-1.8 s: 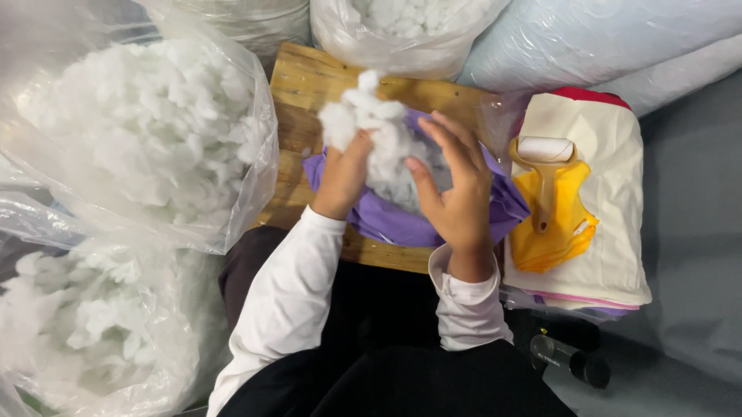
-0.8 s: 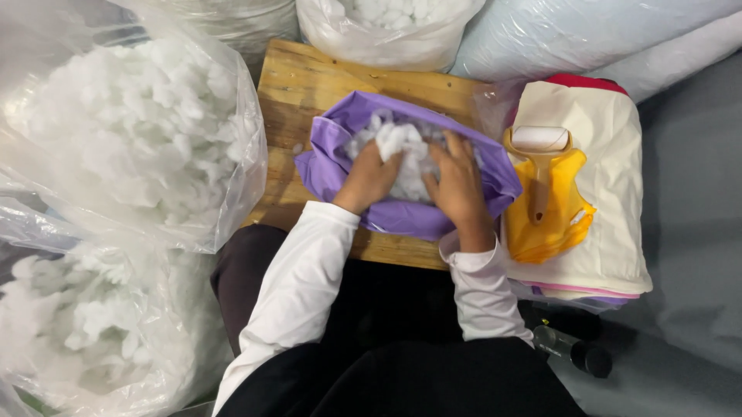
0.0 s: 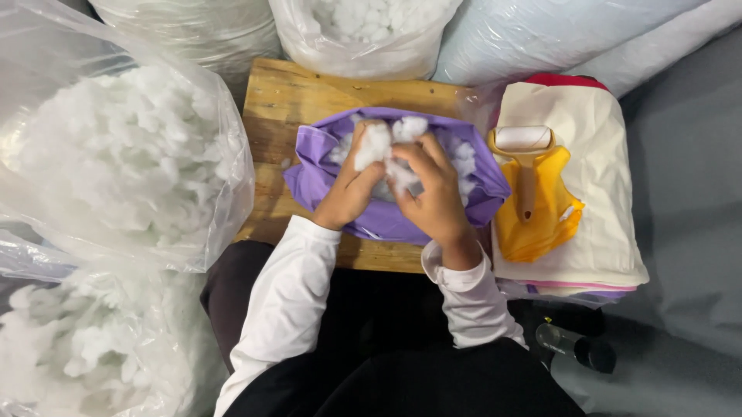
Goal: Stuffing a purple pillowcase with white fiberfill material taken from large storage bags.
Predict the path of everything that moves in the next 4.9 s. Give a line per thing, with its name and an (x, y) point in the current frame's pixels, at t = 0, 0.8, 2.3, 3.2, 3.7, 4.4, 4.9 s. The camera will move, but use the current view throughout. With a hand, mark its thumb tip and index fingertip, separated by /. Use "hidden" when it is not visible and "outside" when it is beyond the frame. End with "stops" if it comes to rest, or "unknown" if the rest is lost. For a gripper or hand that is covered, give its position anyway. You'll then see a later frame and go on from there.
purple pillowcase: (398, 176) (398, 176) (387, 172) (402, 176) (408, 180) (432, 199) (415, 225)
clump of white fiberfill: (386, 151) (402, 157) hidden hidden hidden hidden hidden
left hand: (387, 160)/(389, 128) (407, 160)/(415, 144) (336, 157)/(321, 86) (339, 145)/(333, 142) (309, 149)/(320, 144) (289, 173)/(285, 127) (274, 188)/(262, 148)
right hand: (388, 177)/(393, 156) (411, 197)/(409, 193) (455, 147)/(446, 143) (490, 184)/(472, 180) (491, 194)/(480, 190) (580, 191)/(585, 167) (597, 205)/(609, 215)

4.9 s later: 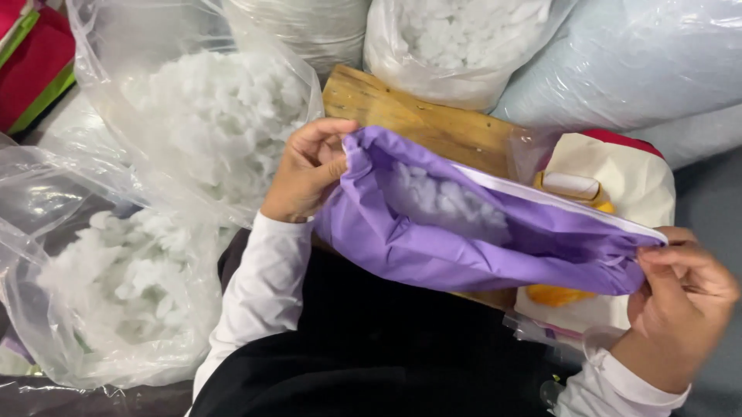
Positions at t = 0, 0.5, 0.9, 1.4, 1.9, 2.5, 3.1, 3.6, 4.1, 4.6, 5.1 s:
purple pillowcase: (470, 222) (515, 137) (448, 185) (444, 189) (441, 189) (445, 186) (441, 193) (438, 198) (437, 198) (443, 196) (436, 199)
left hand: (353, 163)/(353, 127) (333, 23)/(324, 36) (367, 240)/(375, 243) (423, 253)/(431, 240) (427, 253)/(435, 245) (427, 254)/(424, 249) (439, 223)/(449, 216) (429, 203)/(426, 166) (424, 189)/(414, 154) stops
right hand: (641, 250)/(652, 261) (727, 168)/(726, 173) (511, 265)/(498, 255) (501, 173)/(516, 144) (463, 129)/(479, 102) (410, 118)/(422, 88) (439, 166)/(456, 144) (462, 178)/(478, 157) (483, 175)/(502, 153) (398, 159)/(402, 135) (456, 183)/(465, 159)

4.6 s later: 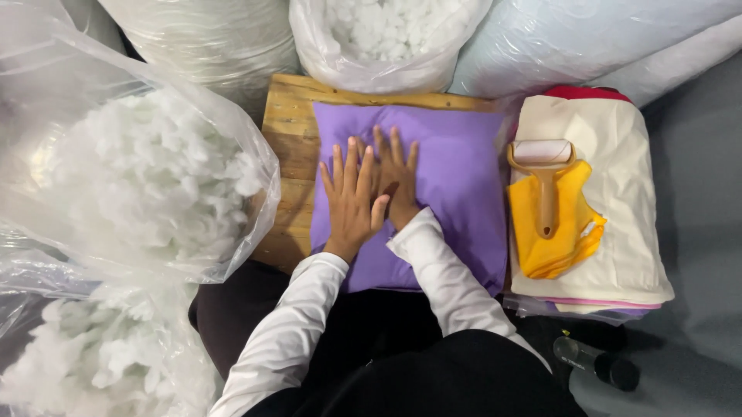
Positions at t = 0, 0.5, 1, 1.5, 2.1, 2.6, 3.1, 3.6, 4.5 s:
purple pillowcase: (412, 197) (406, 199) (414, 202) (417, 209) (572, 179) (423, 214) (395, 197) (391, 206) (392, 207)
left hand: (390, 197)/(371, 149) (393, 191)/(370, 153) (363, 195)/(327, 167) (337, 227)/(314, 169) (441, 297)/(468, 274) (450, 312)/(460, 296) (429, 294)/(435, 286) (388, 193)/(370, 156) (386, 198)/(386, 169)
right hand: (358, 166)/(356, 139) (424, 177)/(427, 150) (511, 235)/(516, 232) (528, 229)/(522, 237) (741, 104)/(637, 58) (341, 271)/(335, 266) (380, 211)/(389, 168) (415, 185)/(426, 155) (387, 194)/(384, 169)

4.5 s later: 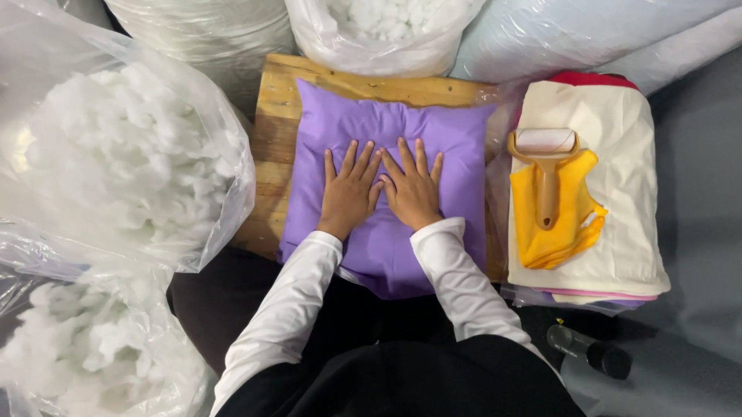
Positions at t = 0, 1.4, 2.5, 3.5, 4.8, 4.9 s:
purple pillowcase: (388, 191) (389, 187) (443, 199) (423, 159) (405, 169) (409, 169)
left hand: (382, 182)/(382, 152) (351, 294)/(362, 268) (261, 196)/(264, 202) (259, 96)/(304, 84) (286, 145)/(302, 129) (286, 129)/(296, 117)
right hand: (383, 177)/(380, 152) (427, 314)/(435, 286) (599, 198)/(594, 183) (581, 154)/(552, 143) (529, 171)/(517, 159) (554, 165)/(537, 187)

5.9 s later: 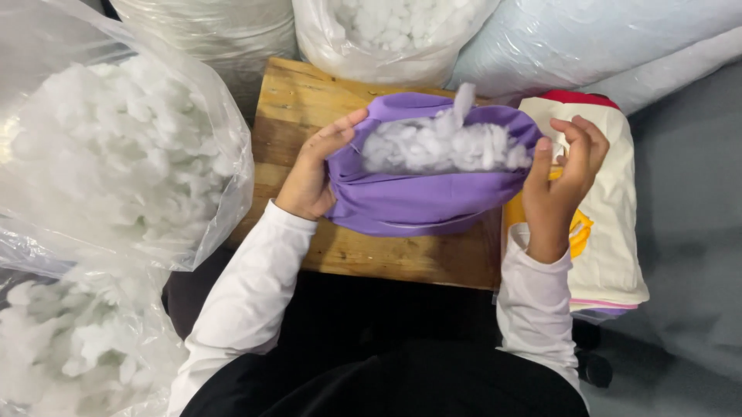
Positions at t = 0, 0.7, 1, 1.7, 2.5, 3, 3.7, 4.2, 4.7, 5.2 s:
purple pillowcase: (431, 164) (394, 177) (391, 192) (402, 185) (393, 181) (403, 179) (411, 177) (419, 173) (402, 178) (398, 186)
left hand: (348, 133)/(360, 112) (315, 150)/(324, 112) (382, 188)/(393, 179) (376, 179)/(385, 167) (361, 187)/(384, 135) (337, 190)/(348, 158) (399, 208)/(410, 199) (418, 213)/(423, 201) (356, 179)/(363, 168) (351, 216)/(377, 137)
right hand: (541, 139)/(553, 122) (391, 201)/(388, 205) (401, 241)/(381, 213) (419, 191)/(409, 179) (470, 169)/(478, 172) (410, 196)/(409, 170) (432, 200)/(424, 191) (445, 175)/(436, 157) (433, 216)/(430, 174) (421, 216)/(421, 148)

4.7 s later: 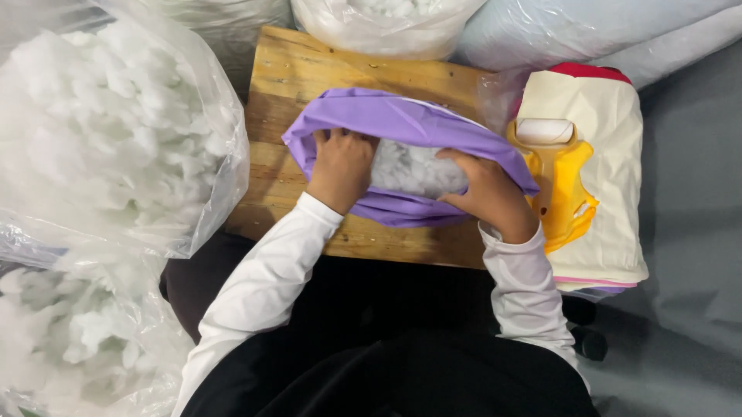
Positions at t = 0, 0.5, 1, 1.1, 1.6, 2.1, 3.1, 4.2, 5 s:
purple pillowcase: (409, 158) (405, 166) (406, 157) (405, 166) (421, 168) (426, 168) (414, 157) (381, 150) (381, 150)
left hand: (359, 158)/(367, 146) (354, 197)/(382, 113) (374, 186)/(382, 174) (377, 188)/(381, 178) (384, 171)/(384, 149) (398, 185)/(403, 176) (375, 178)/(385, 146) (65, 111)/(2, 80) (48, 94)/(41, 73)
right hand: (441, 198)/(438, 153) (427, 198)/(428, 125) (429, 216)/(420, 199) (422, 215)/(418, 202) (437, 202)/(451, 213) (427, 178)/(431, 122) (444, 209)/(465, 219) (164, 170)/(158, 141) (137, 148)/(116, 73)

